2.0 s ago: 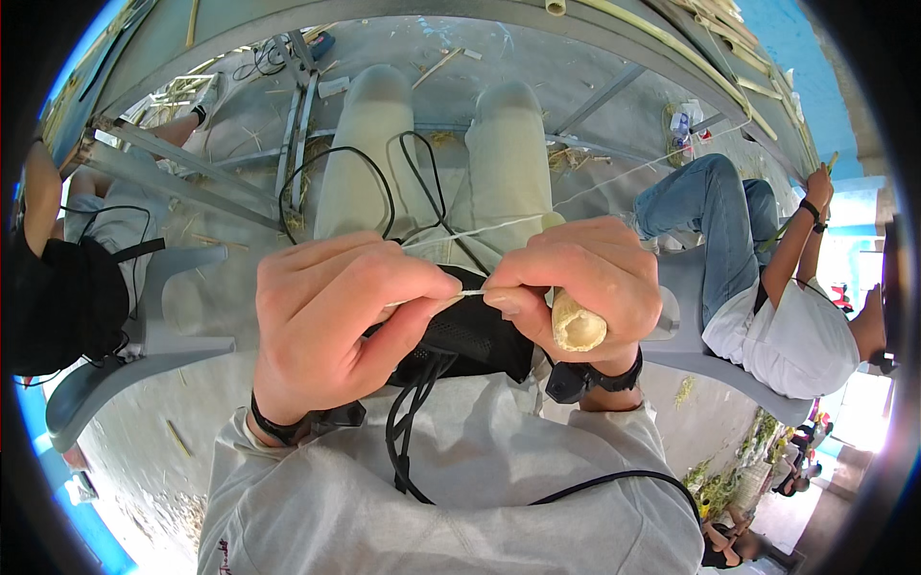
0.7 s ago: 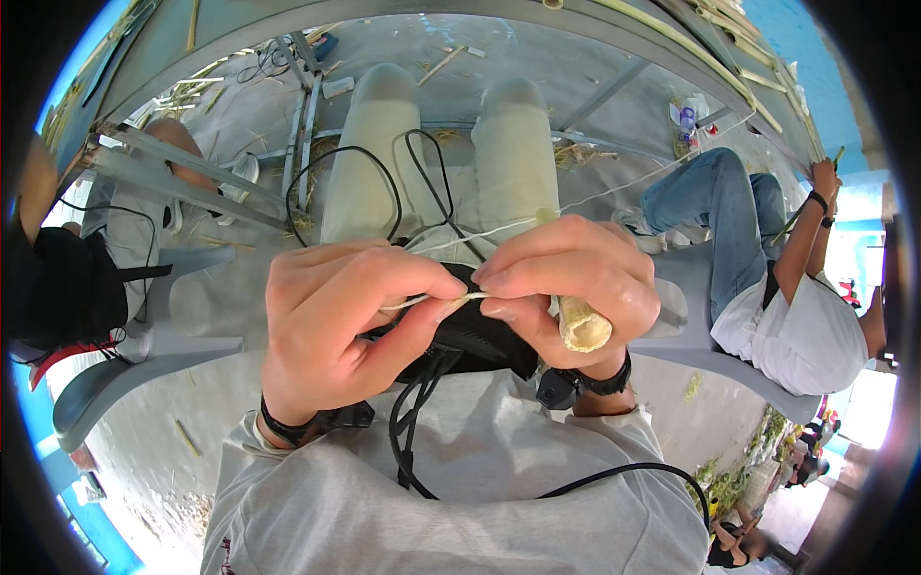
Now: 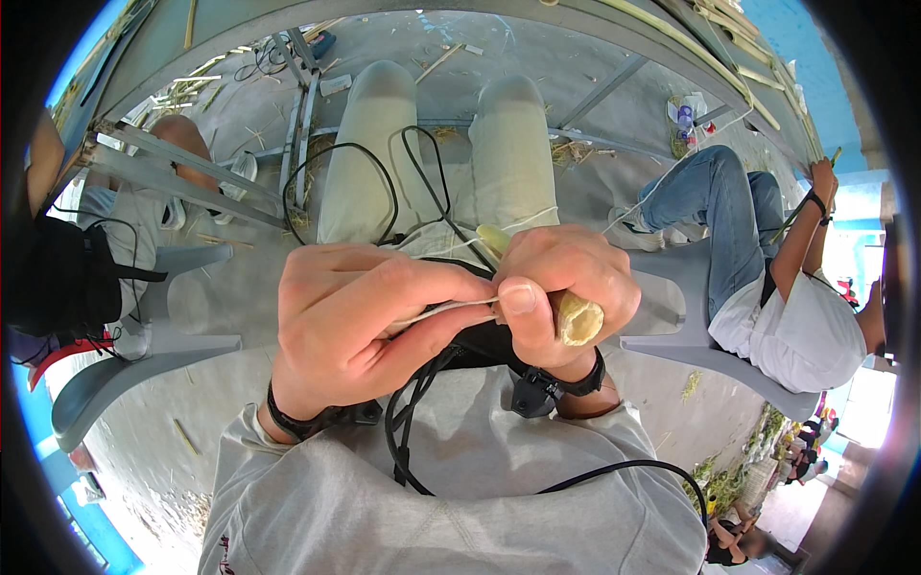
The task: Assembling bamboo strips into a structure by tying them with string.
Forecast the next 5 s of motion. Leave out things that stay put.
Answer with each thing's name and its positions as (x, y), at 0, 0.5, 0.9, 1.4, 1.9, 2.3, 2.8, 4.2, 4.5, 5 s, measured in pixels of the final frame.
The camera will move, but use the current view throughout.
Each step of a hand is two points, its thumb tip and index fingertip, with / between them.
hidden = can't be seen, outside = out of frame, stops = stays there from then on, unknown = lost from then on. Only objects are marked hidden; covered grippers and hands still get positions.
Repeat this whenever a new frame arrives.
short green bamboo tube with holes: (570, 309) (548, 298) (554, 308) (557, 310) (566, 281) (569, 128) (513, 194) (499, 207) (494, 209) (484, 211)
long white string: (530, 217) (531, 217) (535, 215) (532, 220) (517, 219) (501, 216) (478, 216) (572, 189) (570, 201) (569, 193)
left hand: (476, 303)/(473, 285) (429, 278)/(443, 260) (444, 288)/(450, 274) (456, 291)/(463, 273) (391, 242)/(384, 224) (360, 220)/(354, 208) (367, 230)/(363, 214) (403, 204)/(400, 186) (403, 201)/(402, 185) (416, 208)/(403, 194)
right hand: (482, 281)/(508, 286) (460, 303)/(481, 239) (466, 278)/(490, 273) (472, 274)/(496, 280) (695, 256)/(602, 197) (607, 197)/(600, 117) (519, 203)/(531, 132) (529, 230)/(445, 180) (518, 232)/(447, 192) (505, 245)/(449, 193)

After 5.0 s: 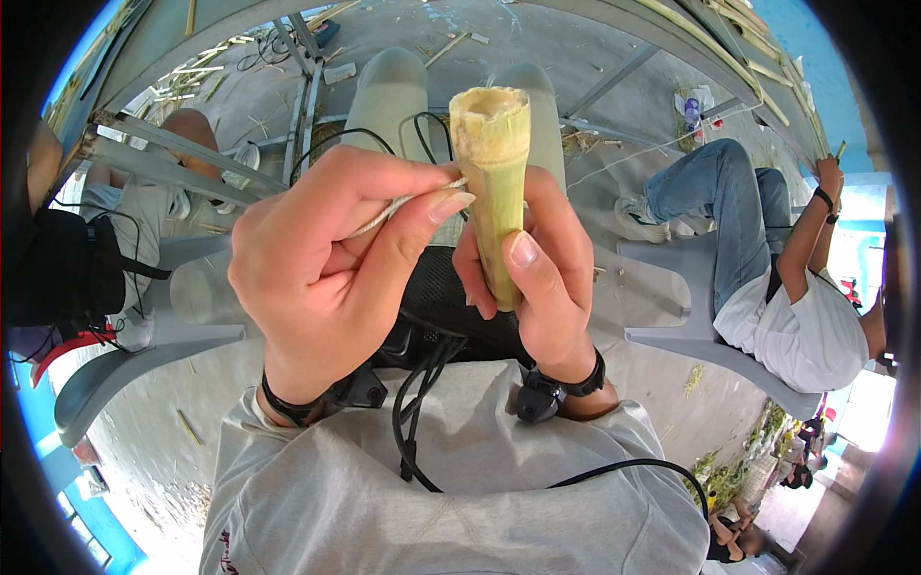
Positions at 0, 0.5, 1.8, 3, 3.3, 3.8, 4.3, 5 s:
short green bamboo tube with holes: (497, 197) (479, 199) (461, 187) (478, 173) (463, 187) (420, 260) (410, 287) (406, 307)
long white string: (584, 180) (585, 187) (581, 194) (597, 202) (595, 194) (560, 190) (518, 190) (508, 182)
left hand: (426, 192)/(413, 178) (406, 220)/(395, 189) (396, 175)/(394, 137) (415, 178)/(395, 181) (413, 184)/(397, 167) (333, 242)/(367, 210) (343, 311)/(351, 238) (350, 291)/(360, 246)
right hand: (519, 231)/(459, 178) (505, 247)/(456, 188) (459, 246)/(465, 176) (491, 235)/(480, 181) (478, 256)/(487, 179) (472, 301)/(471, 230) (463, 322)/(475, 247) (464, 347)/(479, 263)

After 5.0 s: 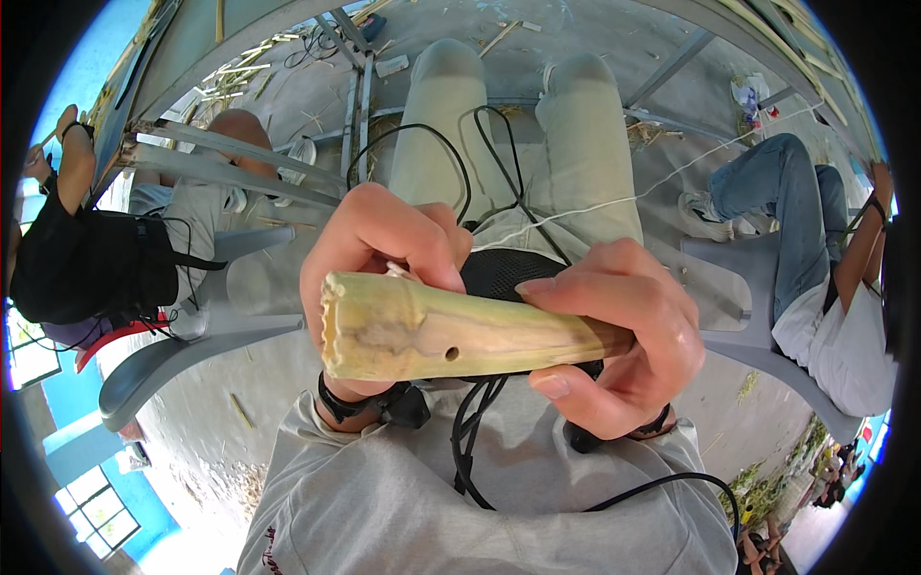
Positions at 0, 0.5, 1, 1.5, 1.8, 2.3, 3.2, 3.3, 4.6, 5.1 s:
short green bamboo tube with holes: (472, 333) (469, 343) (459, 343) (459, 338) (459, 325) (468, 254) (636, 308) (641, 311) (645, 268) (649, 270)
long white string: (590, 207) (576, 206) (562, 206) (563, 207) (562, 208) (570, 205) (479, 208) (709, 169) (610, 178) (608, 176)
left hand: (412, 336)/(423, 271) (403, 324)/(403, 280) (392, 330)/(396, 281) (433, 320)/(410, 252) (406, 322)/(403, 267) (382, 278)/(406, 178) (468, 163)/(501, 149) (475, 180)/(495, 155) (509, 241)/(493, 212) (522, 240)/(504, 206)
right hand: (531, 375)/(553, 290) (533, 390)/(561, 294) (531, 391)/(558, 295) (520, 397)/(565, 295) (526, 395)/(568, 288) (523, 351)/(540, 247) (526, 282)/(560, 150) (524, 305)/(549, 171) (608, 420)/(740, 207) (615, 442)/(780, 224)

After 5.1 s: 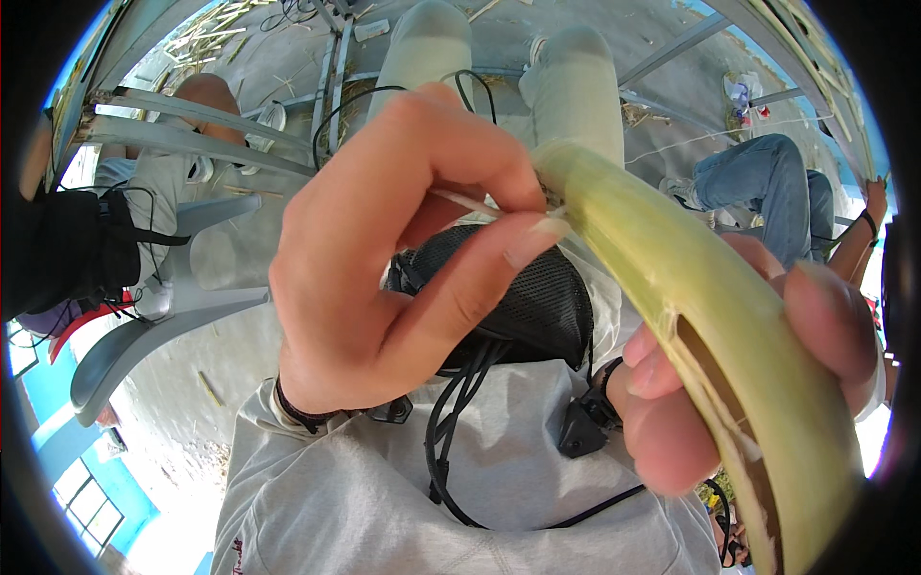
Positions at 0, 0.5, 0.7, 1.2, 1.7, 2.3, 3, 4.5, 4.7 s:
short green bamboo tube with holes: (698, 287) (700, 290) (701, 291) (697, 296) (692, 299) (687, 305) (685, 336) (686, 345) (687, 348)
long white string: (640, 157) (647, 153) (646, 147) (619, 173) (612, 172) (614, 173) (616, 173) stops
left hand: (523, 226)/(504, 181) (522, 204)/(499, 191) (522, 199)/(501, 183) (508, 208)/(495, 190) (502, 206)/(500, 178) (505, 216)/(501, 184) (506, 230)/(499, 177) (502, 222)/(499, 198) (506, 222)/(504, 198)
right hand: (628, 480)/(856, 266) (621, 408)/(835, 227) (614, 395)/(822, 218) (608, 383)/(785, 216) (603, 374)/(737, 229) (597, 375)/(704, 245) (559, 351)/(686, 225) (513, 387)/(678, 221) (510, 385)/(692, 222)

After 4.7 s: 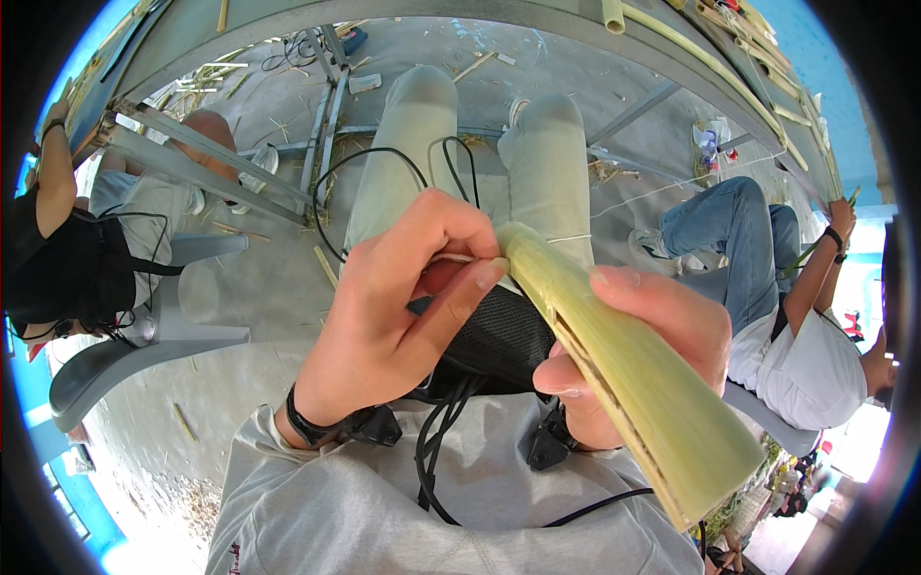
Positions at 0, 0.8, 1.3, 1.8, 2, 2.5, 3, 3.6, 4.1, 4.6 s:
left hand: (486, 272)/(485, 254) (496, 282)/(484, 249) (501, 286)/(492, 248) (481, 278)/(479, 239) (472, 264)/(477, 230) (470, 264)/(469, 227) (472, 268)/(467, 235) (469, 266)/(465, 234) (463, 261)/(467, 232) (485, 275)/(472, 236)
right hand: (492, 382)/(607, 264) (487, 380)/(610, 258) (496, 378)/(603, 255) (499, 369)/(614, 232) (497, 369)/(611, 230) (496, 367)/(614, 227) (498, 371)/(600, 240) (483, 373)/(602, 247) (487, 367)/(597, 240) (484, 364)/(589, 237)

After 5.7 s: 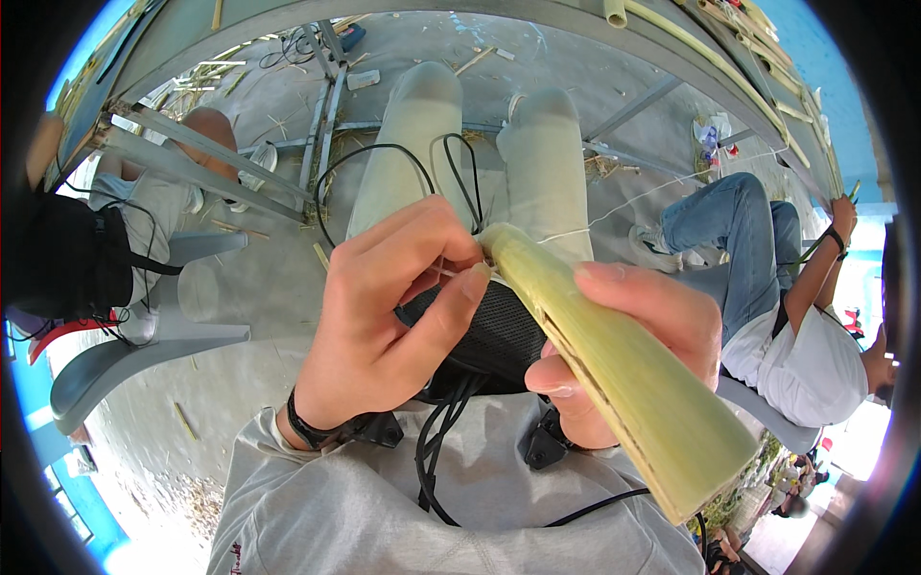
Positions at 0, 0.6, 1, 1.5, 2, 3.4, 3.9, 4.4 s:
short green bamboo tube with holes: (602, 342) (600, 344) (601, 342) (604, 342) (595, 343) (588, 346) (568, 363) (534, 372)
left hand: (473, 280)/(462, 273) (473, 277)/(467, 268) (473, 280)/(466, 271) (471, 277)/(460, 271) (473, 280)/(466, 271) (477, 278)/(470, 270) (476, 278)/(475, 270) (494, 301)/(466, 273)
right hand: (492, 370)/(583, 266) (499, 368)/(576, 278) (502, 368)/(565, 285) (499, 371)/(578, 267) (493, 374)/(566, 284) (492, 381)/(567, 281) (475, 376)/(557, 263) (468, 351)/(538, 258)

